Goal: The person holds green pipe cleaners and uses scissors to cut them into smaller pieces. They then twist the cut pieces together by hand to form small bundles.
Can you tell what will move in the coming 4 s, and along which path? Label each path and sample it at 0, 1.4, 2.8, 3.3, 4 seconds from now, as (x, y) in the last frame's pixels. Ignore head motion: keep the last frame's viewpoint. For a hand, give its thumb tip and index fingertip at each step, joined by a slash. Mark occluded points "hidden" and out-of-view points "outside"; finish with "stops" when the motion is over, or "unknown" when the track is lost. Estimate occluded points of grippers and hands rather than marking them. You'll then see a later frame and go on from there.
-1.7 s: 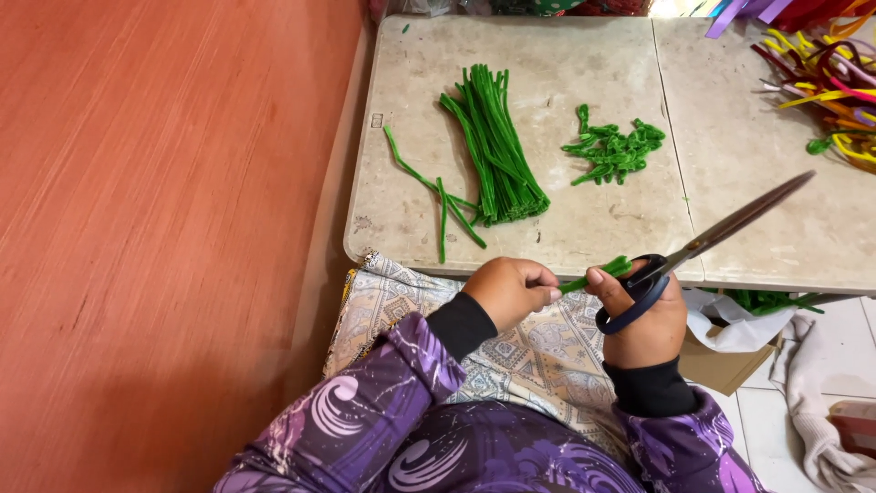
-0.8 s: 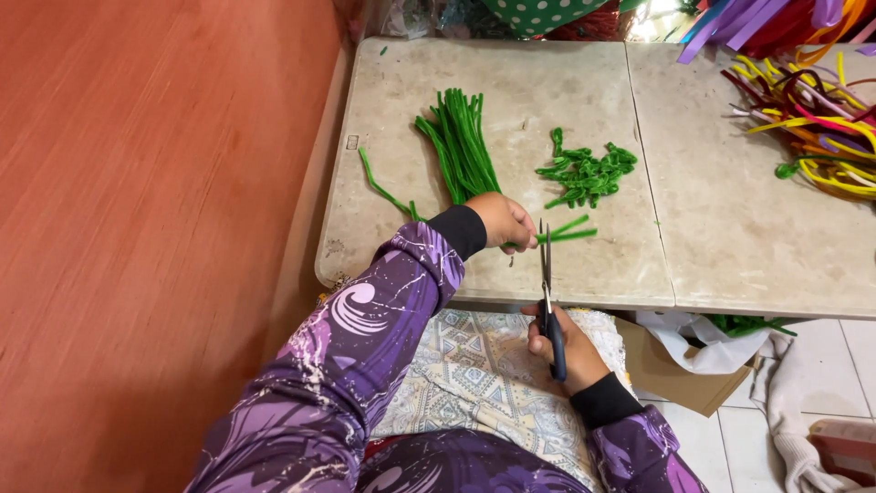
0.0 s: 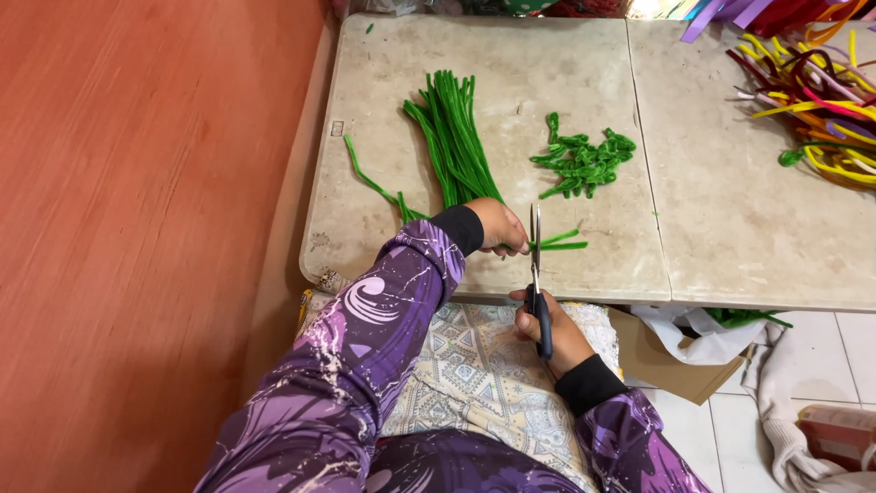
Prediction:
black-handled scissors: (535, 281) (527, 280) (599, 269) (630, 276) (620, 272)
short green pipe cleaner: (552, 244) (542, 245) (528, 253) (546, 279) (538, 245)
left hand: (523, 249)/(525, 247) (517, 251)/(516, 246) (524, 257)/(524, 260) (541, 284)/(541, 287) (420, 179)/(425, 173)
right hand: (512, 315)/(512, 295) (507, 299)/(508, 307) (601, 269)/(564, 288) (635, 276)/(590, 287) (617, 276)/(581, 285)

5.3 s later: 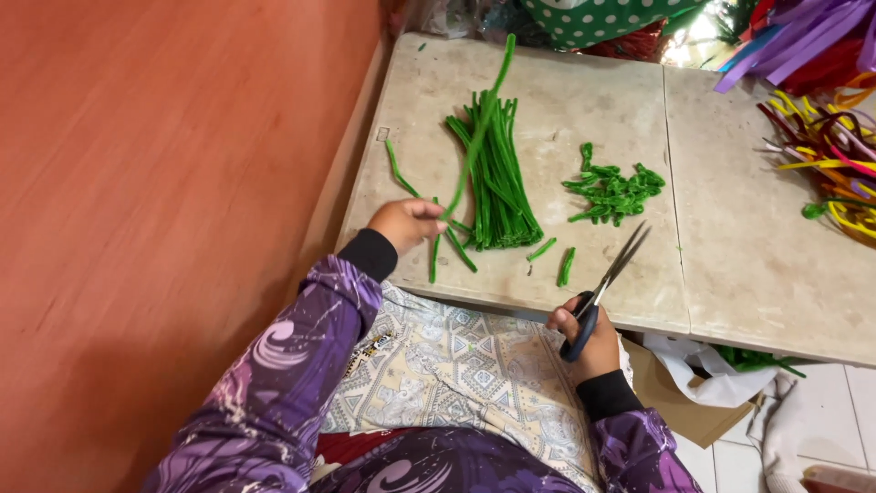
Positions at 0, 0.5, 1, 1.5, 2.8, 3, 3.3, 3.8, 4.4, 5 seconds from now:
black-handled scissors: (601, 290) (623, 272) (651, 288) (593, 289) (449, 290) (444, 290) (442, 289) (444, 287) stops
long green pipe cleaner: (478, 137) (555, 269) (557, 276) (506, 262) (447, 257) (443, 259) (440, 259) (440, 258) (437, 263) (397, 269)
left hand: (445, 227)/(442, 210) (476, 328)/(483, 310) (435, 268)/(430, 257) (483, 249)/(485, 247) (438, 253)/(433, 252) (433, 254)/(428, 254) (433, 252)/(426, 252) (430, 252)/(420, 251) (433, 257)/(422, 256) (426, 260)/(414, 262)
right hand: (554, 308)/(565, 304) (550, 280)/(573, 282) (579, 269)/(599, 277) (534, 288)/(553, 292) (445, 302)/(441, 317) (439, 306)/(438, 320) (439, 304)/(440, 318) (442, 301)/(437, 318) (447, 299)/(447, 324) (444, 287)/(455, 318)

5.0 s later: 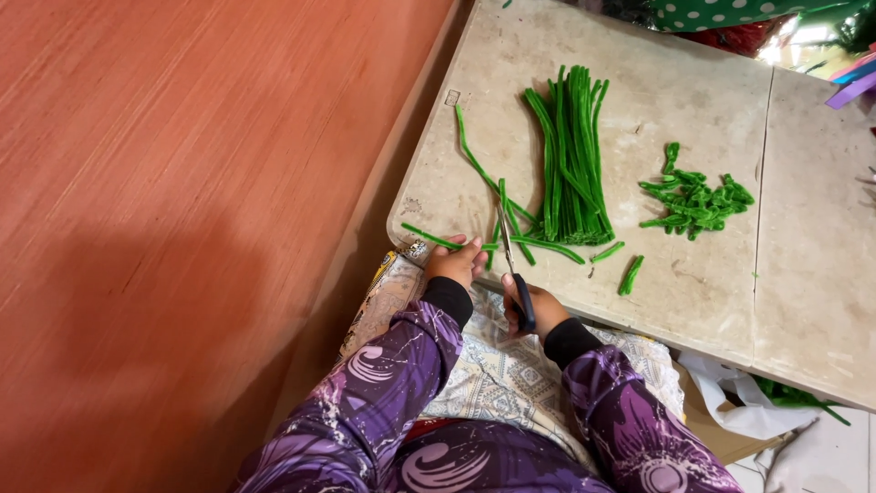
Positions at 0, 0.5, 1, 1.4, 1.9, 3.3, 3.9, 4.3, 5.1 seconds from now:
black-handled scissors: (513, 270) (619, 279) (694, 319) (710, 312) (720, 294) (732, 306) stops
short green pipe cleaner: (631, 274) (631, 274) (631, 274) (631, 274) (631, 274) (571, 328) (566, 344) (567, 335) (565, 333)
long green pipe cleaner: (449, 244) (481, 208) (609, 306) (615, 313) (497, 255) (576, 328) (590, 346) (578, 337) (574, 332)
left hand: (483, 240)/(467, 239) (494, 241)/(491, 235) (580, 316)/(571, 305) (588, 316)/(585, 307) (487, 264)/(491, 264) (564, 346)/(563, 340) (578, 369)/(578, 349) (575, 353)/(577, 333) (563, 342)/(564, 332)
right hand: (501, 273)/(506, 305) (605, 292)/(582, 299) (632, 312)/(640, 323) (655, 310)/(664, 321) (727, 317)/(734, 322) (580, 350)/(585, 334) (587, 355)/(590, 348) (583, 357)/(589, 333) (584, 361)/(593, 349)

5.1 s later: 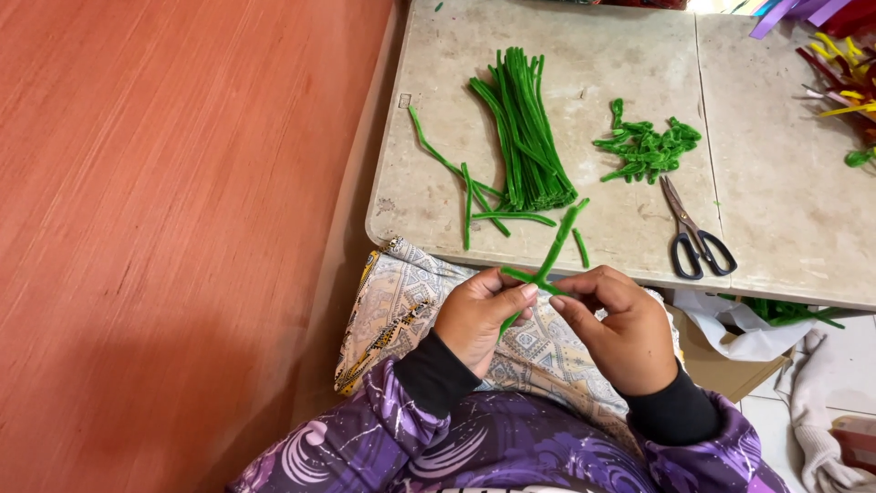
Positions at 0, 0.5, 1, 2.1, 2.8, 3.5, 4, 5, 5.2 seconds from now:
short green pipe cleaner: (534, 281) (541, 290) (597, 311) (609, 280) (614, 301) (594, 270) (590, 263) (592, 274) (585, 269)
long green pipe cleaner: (541, 277) (566, 285) (643, 301) (651, 287) (642, 281) (618, 271) (606, 259) (599, 262) (602, 265)
left hand: (534, 289)/(534, 281) (547, 302)/(552, 290) (613, 323)/(627, 308) (631, 302)/(633, 280) (613, 302)/(598, 300) (601, 285)/(589, 280) (594, 274)/(580, 274) stops
right hand: (553, 300)/(558, 287) (551, 300)/(567, 299) (619, 310)/(617, 299) (633, 295)/(632, 286) (631, 297)/(628, 295) (628, 290)/(620, 291) (619, 291)/(616, 287) (647, 273)/(628, 265) (606, 295)/(602, 285)

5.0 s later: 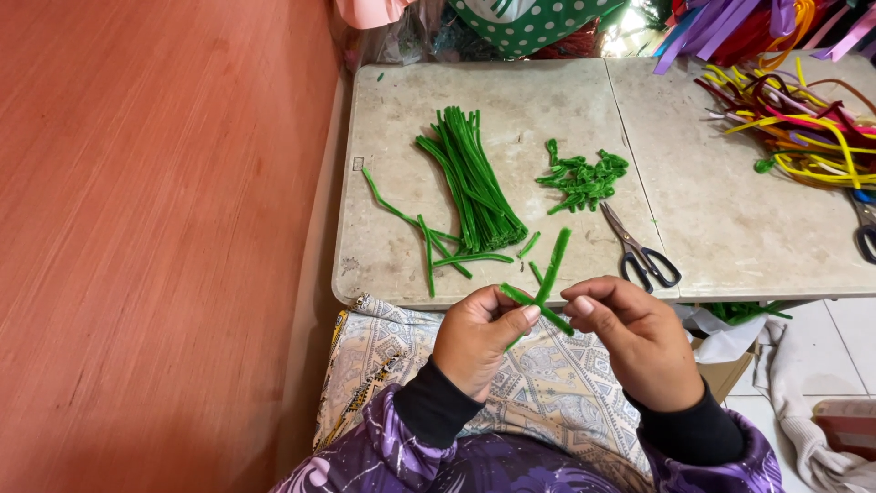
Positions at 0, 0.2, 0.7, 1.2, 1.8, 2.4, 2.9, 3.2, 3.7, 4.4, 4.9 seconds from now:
short green pipe cleaner: (538, 308) (532, 304) (531, 304) (537, 308) (525, 308) (537, 321) (539, 329) (539, 331) (541, 336) (539, 324) (542, 322)
long green pipe cleaner: (541, 297) (544, 300) (546, 303) (541, 300) (544, 302) (551, 307) (540, 319) (535, 327) (537, 318) (523, 302) (522, 302)
left hand: (536, 312)/(528, 311) (538, 315)/(530, 312) (542, 319)/(535, 315) (536, 314)/(528, 310) (529, 315)/(520, 318) (527, 322)/(533, 319) (526, 336)/(538, 315) (543, 330)/(539, 315) (530, 325)/(533, 316) (519, 308)/(511, 305) (518, 309)/(514, 303)
right hand: (581, 303)/(566, 297) (552, 327)/(548, 318) (555, 323)/(555, 323) (584, 299)/(567, 284) (548, 323)/(545, 320) (535, 336)/(543, 332) (544, 341)/(547, 335) (542, 342)/(542, 339) (550, 349)/(541, 336) (538, 347)/(548, 312) (529, 341)/(538, 305)

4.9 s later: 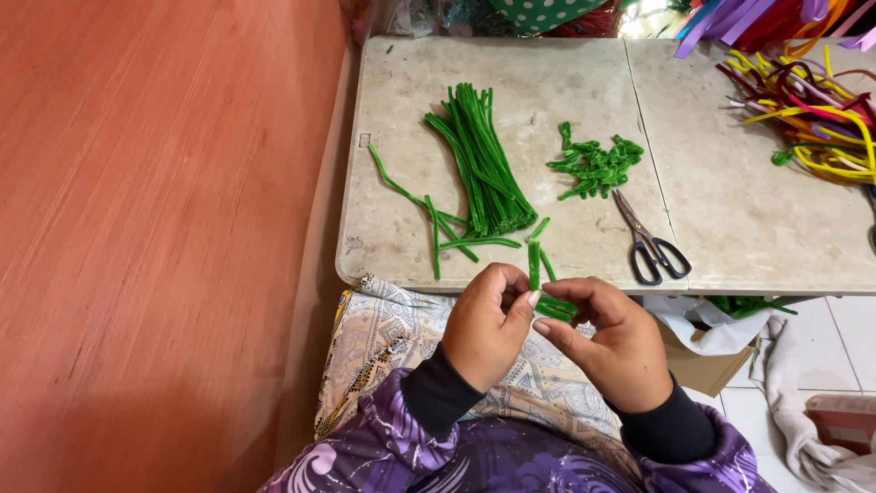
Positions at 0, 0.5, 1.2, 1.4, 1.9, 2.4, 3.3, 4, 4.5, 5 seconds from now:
short green pipe cleaner: (554, 308) (561, 313) (569, 317) (566, 315) (574, 314) (553, 320) (581, 326) (565, 335) (570, 333) (554, 326)
long green pipe cleaner: (534, 288) (537, 298) (537, 307) (545, 308) (548, 309) (538, 319) (550, 318) (531, 326) (535, 326) (522, 326)
left hand: (530, 295)/(526, 289) (539, 303)/(529, 303) (544, 309)/(527, 308) (554, 320)/(544, 315) (512, 286)/(509, 290) (537, 326)/(530, 315) (530, 309)/(537, 338) (535, 326)/(516, 341) (545, 332)/(532, 339) (530, 322)/(509, 333)
right hand: (540, 327)/(551, 291) (548, 317)/(550, 317) (551, 316)/(555, 316) (550, 326)/(552, 320) (555, 314)/(562, 316) (553, 328)/(557, 329) (562, 325)/(567, 326) (543, 338)/(553, 340) (550, 334)/(554, 336) (539, 357)/(547, 306)

